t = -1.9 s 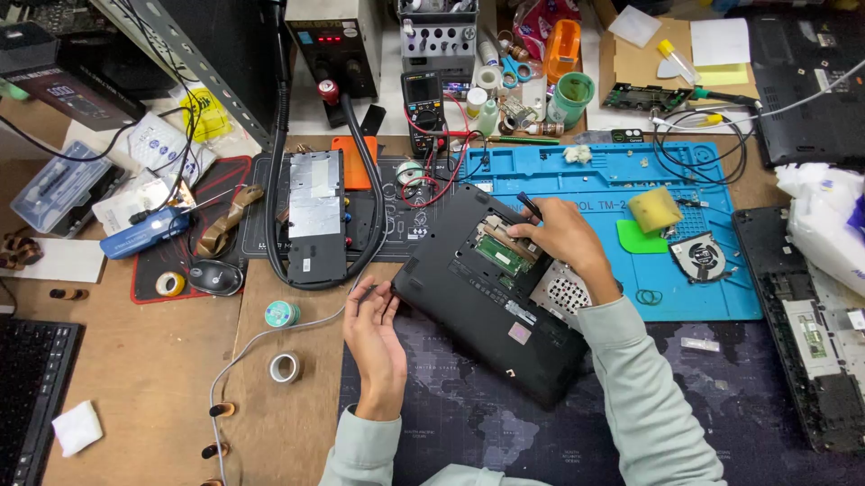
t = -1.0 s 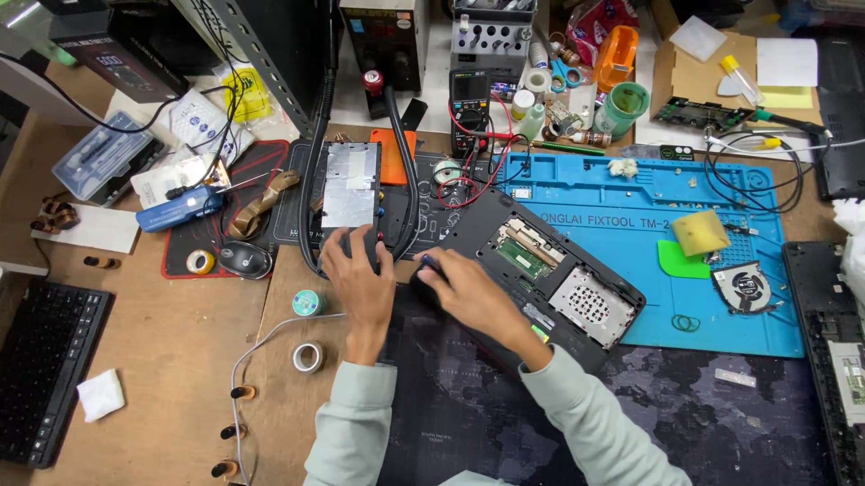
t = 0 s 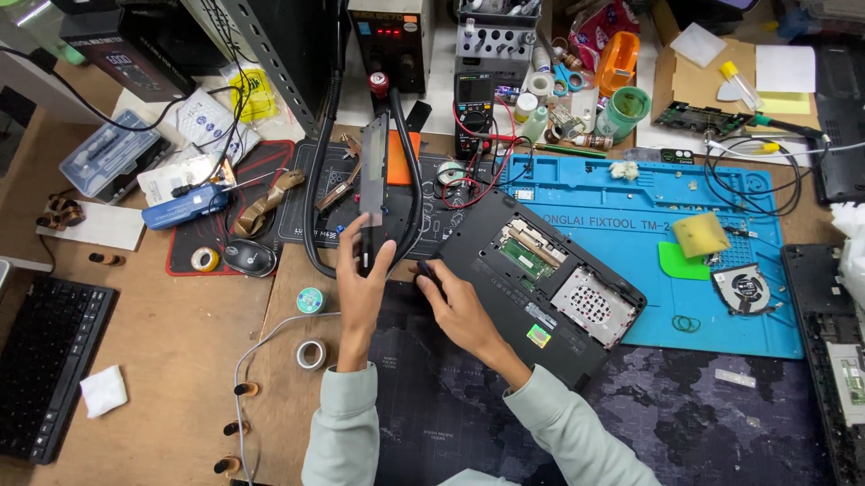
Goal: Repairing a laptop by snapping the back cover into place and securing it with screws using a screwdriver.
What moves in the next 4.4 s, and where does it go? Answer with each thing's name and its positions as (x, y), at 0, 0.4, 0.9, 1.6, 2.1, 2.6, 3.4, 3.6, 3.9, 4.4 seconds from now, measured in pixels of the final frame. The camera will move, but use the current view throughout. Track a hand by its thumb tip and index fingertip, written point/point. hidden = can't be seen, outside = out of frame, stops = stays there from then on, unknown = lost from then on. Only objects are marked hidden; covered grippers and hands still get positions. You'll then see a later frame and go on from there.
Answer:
black back cover panel: (373, 193) (432, 216) (545, 248) (587, 278) (573, 278) (563, 269) stops
slim dark-handled screwdriver: (432, 278) (494, 277) (603, 262) (636, 266) (615, 262) (625, 300) (619, 309) (617, 307) (616, 306) (615, 299)
left hand: (392, 240)/(365, 210) (422, 254)/(417, 228) (537, 302)/(524, 257) (524, 287)/(530, 272) (499, 280)/(506, 261) (498, 280)/(505, 261) (496, 280)/(504, 264) (497, 280)/(503, 264) (497, 277)/(501, 257) (503, 280)/(507, 252)
right hand: (420, 276)/(409, 267) (457, 275)/(461, 254) (566, 263)/(572, 238) (606, 274)/(600, 249) (594, 272)/(594, 241) (578, 313)/(597, 266) (570, 318)/(598, 266) stops

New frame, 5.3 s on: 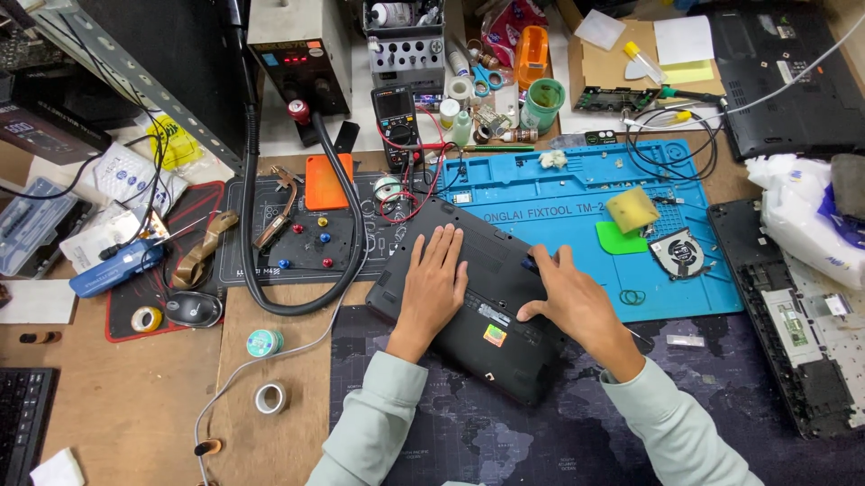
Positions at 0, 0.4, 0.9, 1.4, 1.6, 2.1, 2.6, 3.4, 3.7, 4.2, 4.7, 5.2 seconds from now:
slim dark-handled screwdriver: (561, 286) (560, 285) (561, 286) (564, 281) (562, 290) (607, 355) (598, 376) (600, 356) (597, 358) (594, 372) (598, 336) (596, 335)
left hand: (466, 262)/(462, 231) (469, 254)/(466, 223) (469, 254)/(465, 224) (516, 277)/(517, 238) (528, 281)/(531, 252) (528, 272)/(531, 253) (529, 273)/(532, 255) stops
right hand: (522, 315)/(534, 251) (522, 314)/(535, 251) (521, 315)/(535, 251) (522, 316)/(536, 253) (528, 310)/(541, 259) (557, 342)/(559, 306) (553, 371)/(566, 329) (560, 348)/(580, 303) (564, 342)/(579, 304) (562, 351)/(572, 323) (567, 317)/(581, 284) (575, 321)/(575, 279)

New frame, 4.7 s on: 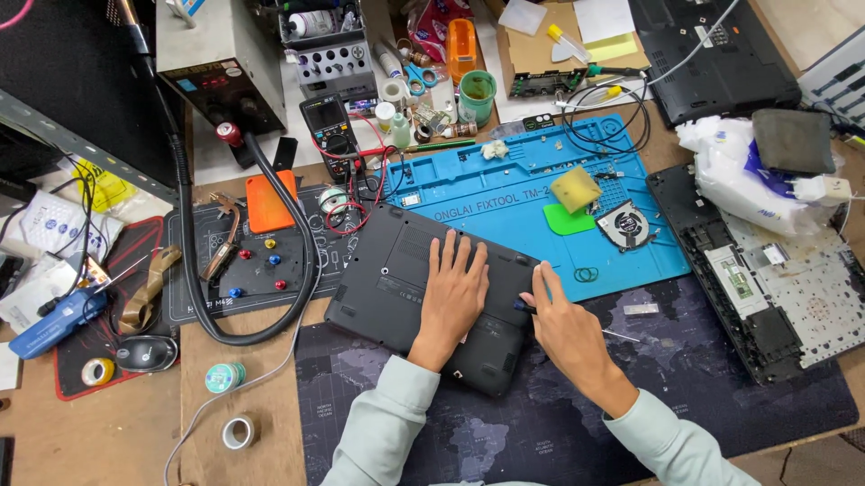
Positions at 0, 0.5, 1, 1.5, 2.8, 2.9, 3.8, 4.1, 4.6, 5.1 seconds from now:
slim dark-handled screwdriver: (556, 316) (553, 316) (544, 315) (539, 316) (510, 294) (515, 289) (502, 284) stops
left hand: (486, 266)/(482, 248) (485, 267)/(483, 246) (492, 278)/(491, 247) (497, 288)/(493, 251) (449, 284)/(460, 239) (450, 284)/(460, 240) (445, 273)/(438, 229) stops
right hand: (525, 302)/(533, 267) (532, 304)/(526, 264) (519, 297)/(519, 264) (514, 294)/(522, 267) (488, 277)/(477, 246) (486, 274)/(471, 243) (473, 270)/(446, 239) stops

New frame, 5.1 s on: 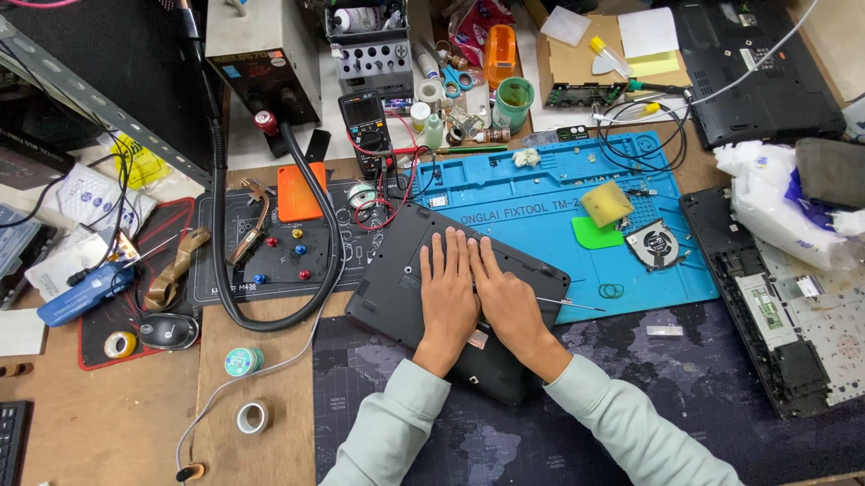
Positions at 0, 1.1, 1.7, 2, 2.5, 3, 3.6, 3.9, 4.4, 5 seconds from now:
slim dark-handled screwdriver: (523, 297) (520, 289) (510, 271) (510, 273) (509, 308) (517, 329) (540, 369) (571, 393) (576, 386) (621, 261)
left hand: (466, 277)/(465, 235) (468, 277)/(459, 233) (461, 269)/(446, 213) (463, 266)/(447, 216) (459, 287)/(451, 241) (463, 311)/(455, 264) (475, 339)/(468, 303) (504, 353)/(511, 315) (518, 355)/(524, 317) (528, 338)/(534, 304)
right hand: (494, 280)/(472, 245) (497, 280)/(466, 238) (480, 264)/(452, 221) (479, 262)/(454, 221) (481, 293)/(456, 251) (485, 315)/(459, 274) (522, 364)/(483, 309) (549, 384)/(515, 328) (526, 364)/(520, 336) (656, 231)/(605, 271)

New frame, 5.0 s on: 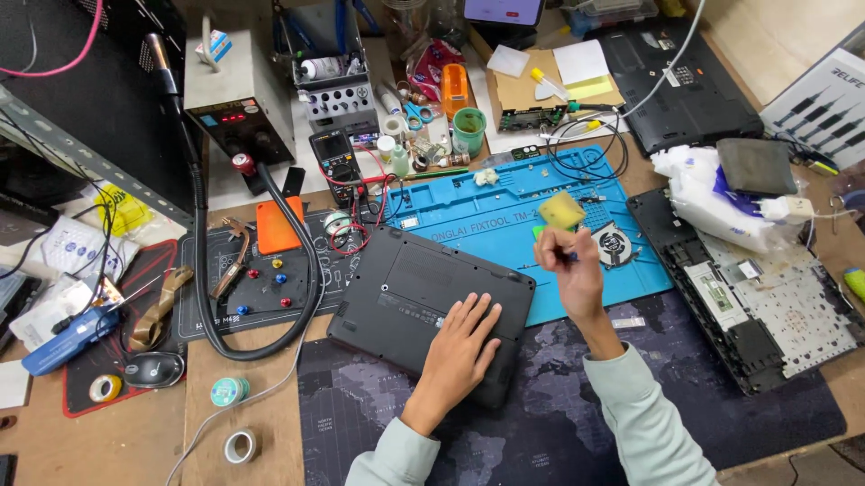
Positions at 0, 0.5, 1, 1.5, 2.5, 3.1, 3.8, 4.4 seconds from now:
slim dark-handled screwdriver: (566, 257) (549, 231) (545, 221) (519, 222) (528, 221) (529, 219) (537, 205) (501, 268)
left hand: (498, 339)/(501, 307) (479, 283)/(486, 269) (456, 187)/(460, 179) (453, 184)/(459, 180) (454, 177)/(457, 180) (460, 185)/(459, 183) (467, 234)/(470, 238) (423, 285)/(429, 286)
right hand: (590, 226)/(555, 267) (564, 191)/(550, 235) (563, 180)/(545, 222) (524, 185)/(514, 227) (542, 177)/(529, 219) (544, 178)/(530, 218) (539, 186)/(524, 203) (522, 262)/(525, 255)

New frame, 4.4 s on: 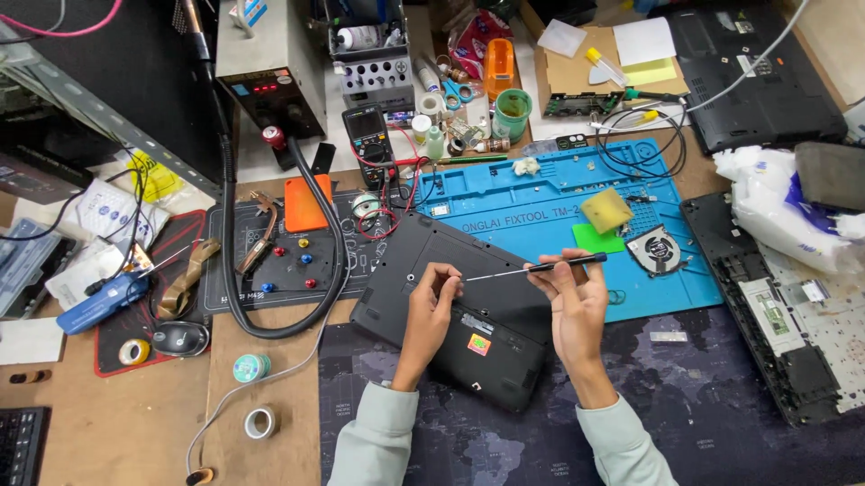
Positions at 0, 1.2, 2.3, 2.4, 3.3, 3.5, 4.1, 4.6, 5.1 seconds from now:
black laptop: (458, 311) (458, 311) (458, 311) (458, 311) (458, 311) (458, 302) (465, 292) (474, 281) (476, 282)
slim dark-handled screwdriver: (538, 267) (533, 274) (533, 275) (534, 274) (599, 307) (607, 382) (634, 394) (654, 386) (621, 378)
tiny screw: (462, 281) (460, 282) (460, 281) (460, 280) (518, 335) (536, 401) hidden hidden hidden
left hand: (453, 278)/(459, 280) (449, 277)/(458, 288) (450, 277)/(457, 287) (450, 277)/(457, 287) (455, 291)/(464, 266) (525, 374)/(519, 331) (539, 394)/(545, 350) (554, 367)/(553, 320) (564, 371)/(560, 333)
right hand: (562, 263)/(566, 255) (565, 269)/(567, 262) (556, 269)/(560, 268) (556, 269)/(560, 269) (616, 305)/(676, 280) (612, 381)/(676, 368) (632, 394)/(694, 391) (647, 389)/(695, 387) (607, 379)/(648, 378)

